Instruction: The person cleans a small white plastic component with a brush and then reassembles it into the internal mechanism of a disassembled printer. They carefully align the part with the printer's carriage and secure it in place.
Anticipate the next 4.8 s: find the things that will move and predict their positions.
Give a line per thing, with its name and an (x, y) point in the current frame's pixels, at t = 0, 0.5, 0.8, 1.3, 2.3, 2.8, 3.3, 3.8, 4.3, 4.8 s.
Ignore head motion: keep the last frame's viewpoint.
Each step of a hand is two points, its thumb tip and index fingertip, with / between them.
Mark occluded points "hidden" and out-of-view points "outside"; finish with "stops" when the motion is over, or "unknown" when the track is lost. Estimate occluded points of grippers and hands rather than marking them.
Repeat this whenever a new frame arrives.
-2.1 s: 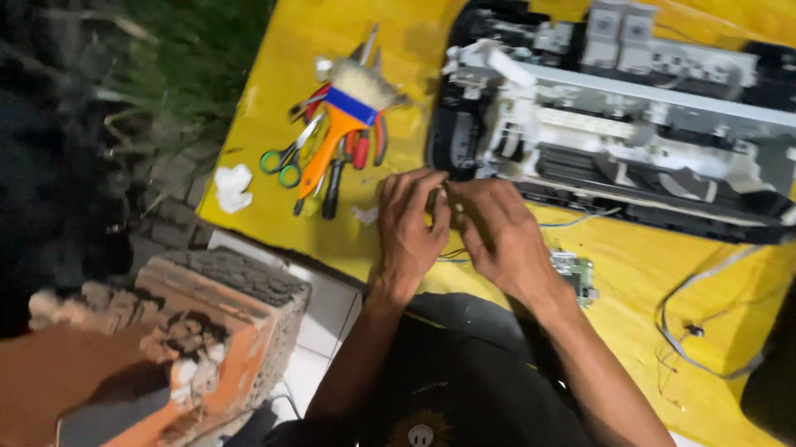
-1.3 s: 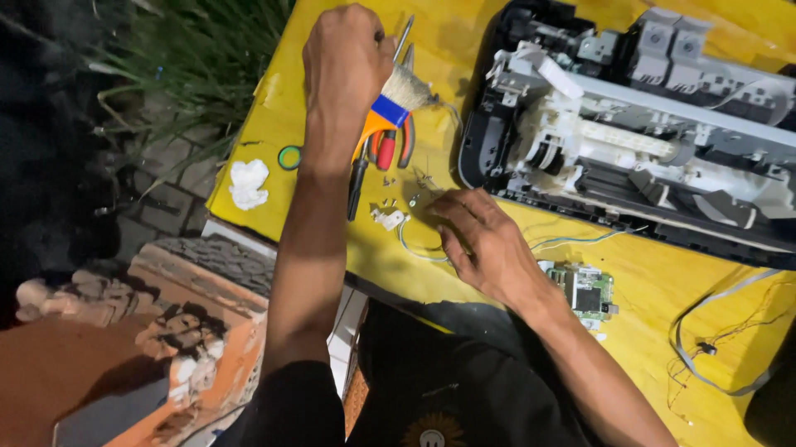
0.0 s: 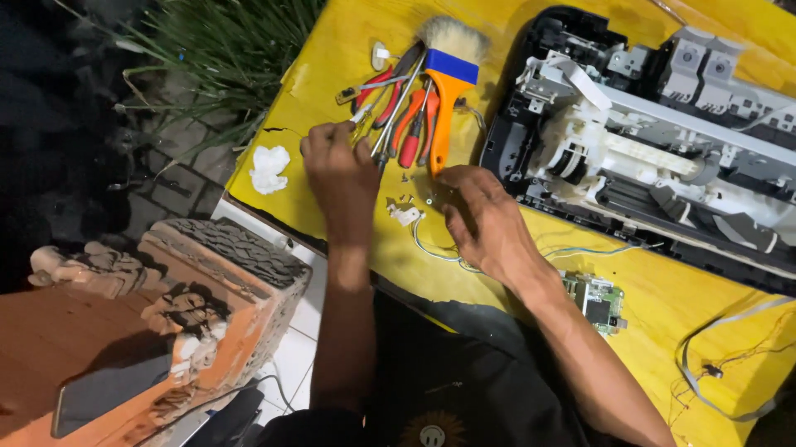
small yellow-handled screwdriver: (363, 120) (358, 140) (565, 162) (728, 102) (694, 91) (722, 91) (773, 170) (766, 165) (748, 169) (767, 121)
left hand: (364, 142)/(355, 127) (358, 149)/(344, 140) (535, 164)/(546, 152) (671, 78)/(676, 63) (634, 75)/(649, 71) (643, 91)/(663, 74) (635, 136)/(672, 92) (638, 138)/(679, 94) (638, 132)/(676, 83) (623, 106)/(657, 80)
right hand: (443, 204)/(437, 187) (471, 216)/(464, 193) (555, 196)/(582, 149) (714, 111)/(739, 88) (677, 116)/(669, 117) (701, 121)/(688, 124) (794, 193)/(789, 172) (778, 185)/(767, 167) (761, 196)/(758, 170) (745, 156)/(753, 150)

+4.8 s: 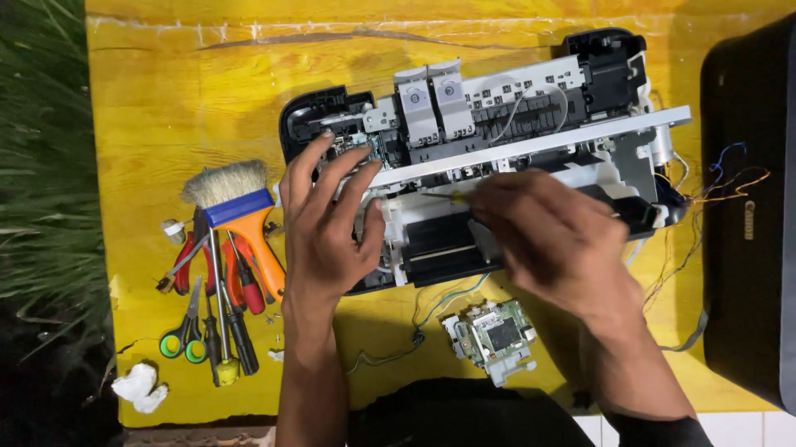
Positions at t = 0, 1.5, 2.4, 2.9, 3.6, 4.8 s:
small yellow-handled screwdriver: (455, 196) (405, 205) (439, 200) (446, 199) (423, 210) hidden
left hand: (371, 197)/(377, 167) (370, 246)/(373, 169) (379, 193)/(379, 162) (386, 195)/(368, 165) (381, 197)/(370, 169) (382, 218)/(379, 175)
right hand: (477, 212)/(474, 210) (417, 227)/(410, 223) (465, 207)/(463, 205) (471, 205)/(470, 202) (451, 221)/(445, 221) (403, 224)/(392, 222)

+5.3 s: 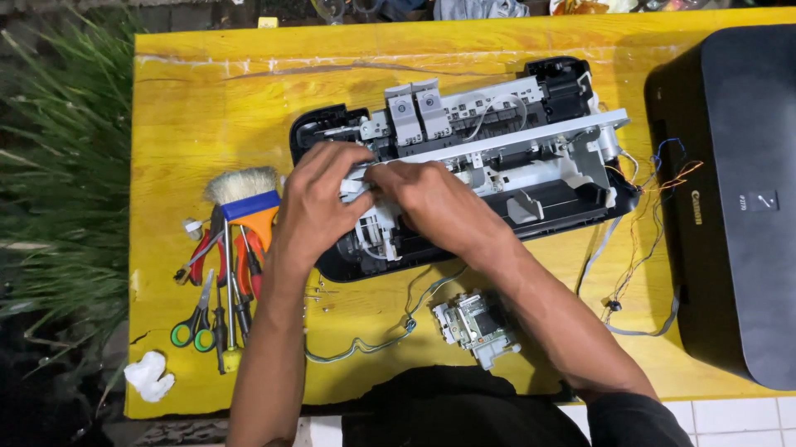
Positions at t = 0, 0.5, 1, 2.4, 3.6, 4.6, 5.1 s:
left hand: (374, 188)/(373, 159) (380, 183)/(383, 164) (381, 182)/(380, 171) stops
right hand: (388, 196)/(381, 197) (448, 167)/(430, 134) (490, 185)/(494, 180) (484, 189)/(491, 181) (485, 196)/(493, 174) (520, 178)/(495, 173) (495, 193)/(479, 175)

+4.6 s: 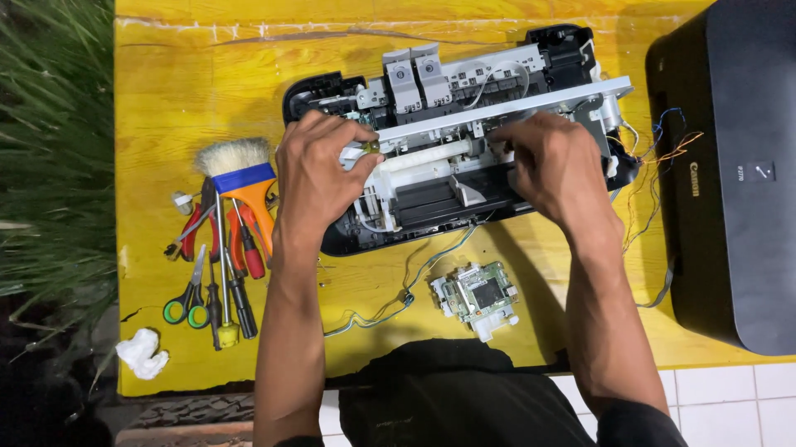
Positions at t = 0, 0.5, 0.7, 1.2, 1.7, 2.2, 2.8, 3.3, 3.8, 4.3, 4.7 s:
white plastic roller shaft: (427, 155) (428, 154) (428, 153) (430, 152) (432, 151) (436, 153) (434, 152) (433, 149) (435, 146) (440, 144) (442, 147)
right hand: (518, 149)/(493, 144) (494, 164)/(477, 147) (495, 164)/(480, 150) (489, 161)/(480, 150) (485, 165)/(482, 153) (485, 168)/(482, 159) (483, 170)/(486, 170) (484, 172)/(486, 164) (487, 172)/(486, 154) (484, 169)/(484, 149) (489, 174)/(492, 162)

